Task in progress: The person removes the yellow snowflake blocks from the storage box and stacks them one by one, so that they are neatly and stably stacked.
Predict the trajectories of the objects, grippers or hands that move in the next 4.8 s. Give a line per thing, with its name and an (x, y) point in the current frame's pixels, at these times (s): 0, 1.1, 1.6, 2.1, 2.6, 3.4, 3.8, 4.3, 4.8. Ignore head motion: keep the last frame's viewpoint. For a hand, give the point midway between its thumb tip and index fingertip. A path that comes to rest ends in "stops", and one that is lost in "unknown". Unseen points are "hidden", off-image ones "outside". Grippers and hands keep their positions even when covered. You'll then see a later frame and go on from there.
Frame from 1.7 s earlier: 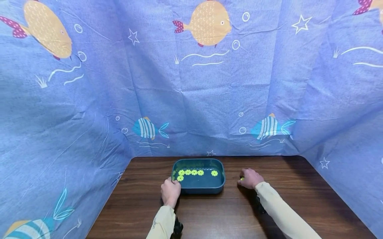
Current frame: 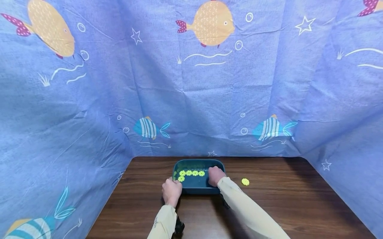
yellow snowflake block: hidden (206, 180) (206, 180) (215, 163) (238, 166) (244, 180) stops
right hand: (211, 180) (209, 183) (207, 181) (216, 163) (240, 165) (249, 180) stops

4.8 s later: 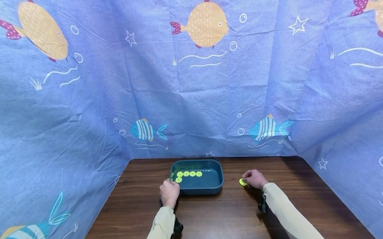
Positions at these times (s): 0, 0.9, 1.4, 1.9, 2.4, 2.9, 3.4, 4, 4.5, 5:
yellow snowflake block: (199, 174) (199, 174) (199, 174) (199, 174) (198, 174) (203, 176) (204, 178) (204, 182) (204, 179) (222, 163)
right hand: (245, 181) (245, 182) (239, 172) (204, 170) (196, 180) (203, 183) (206, 180) (207, 183) (206, 179) (223, 162)

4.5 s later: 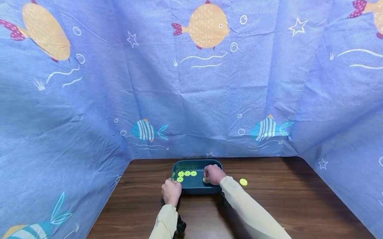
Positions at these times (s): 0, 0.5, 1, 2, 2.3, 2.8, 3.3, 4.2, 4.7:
yellow snowflake block: (205, 179) (223, 163) (240, 173) (243, 180) stops
right hand: (206, 179) (224, 163) (244, 173) (247, 181) (245, 179) (245, 181) (242, 184) (241, 183) (223, 165)

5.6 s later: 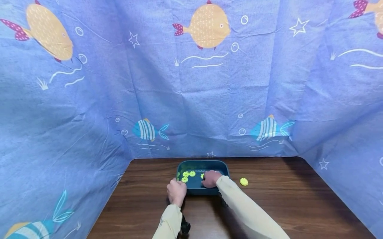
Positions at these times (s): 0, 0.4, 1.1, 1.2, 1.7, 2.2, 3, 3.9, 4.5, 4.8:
yellow snowflake block: (203, 176) (205, 178) (209, 182) (209, 183) (218, 165) (243, 170) (244, 179) stops
right hand: (204, 185) (212, 186) (213, 183) (214, 183) (219, 165) (245, 169) (247, 178) (245, 179) (243, 185) (242, 184)

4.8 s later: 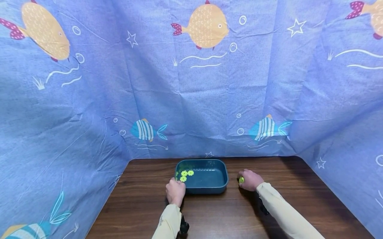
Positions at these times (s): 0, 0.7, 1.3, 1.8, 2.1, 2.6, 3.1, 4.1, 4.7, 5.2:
yellow snowflake block: (190, 173) (190, 173) (190, 173) (190, 173) (190, 173) (190, 173) (190, 173) (206, 175) (207, 178) (208, 180)
right hand: (241, 184) (240, 184) (240, 183) (240, 184) (236, 177) (208, 167) (191, 180) (209, 184) (210, 181) (210, 180)

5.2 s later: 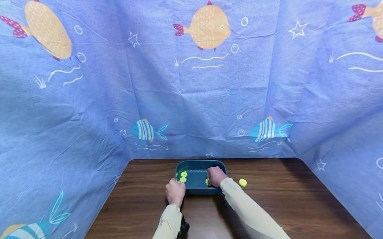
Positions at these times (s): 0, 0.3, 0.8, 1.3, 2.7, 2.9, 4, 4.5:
yellow snowflake block: (208, 181) (208, 174) (231, 164) (242, 177) (242, 180) stops
right hand: (210, 181) (210, 174) (232, 163) (246, 177) (243, 183) (242, 185) (239, 185) (226, 166)

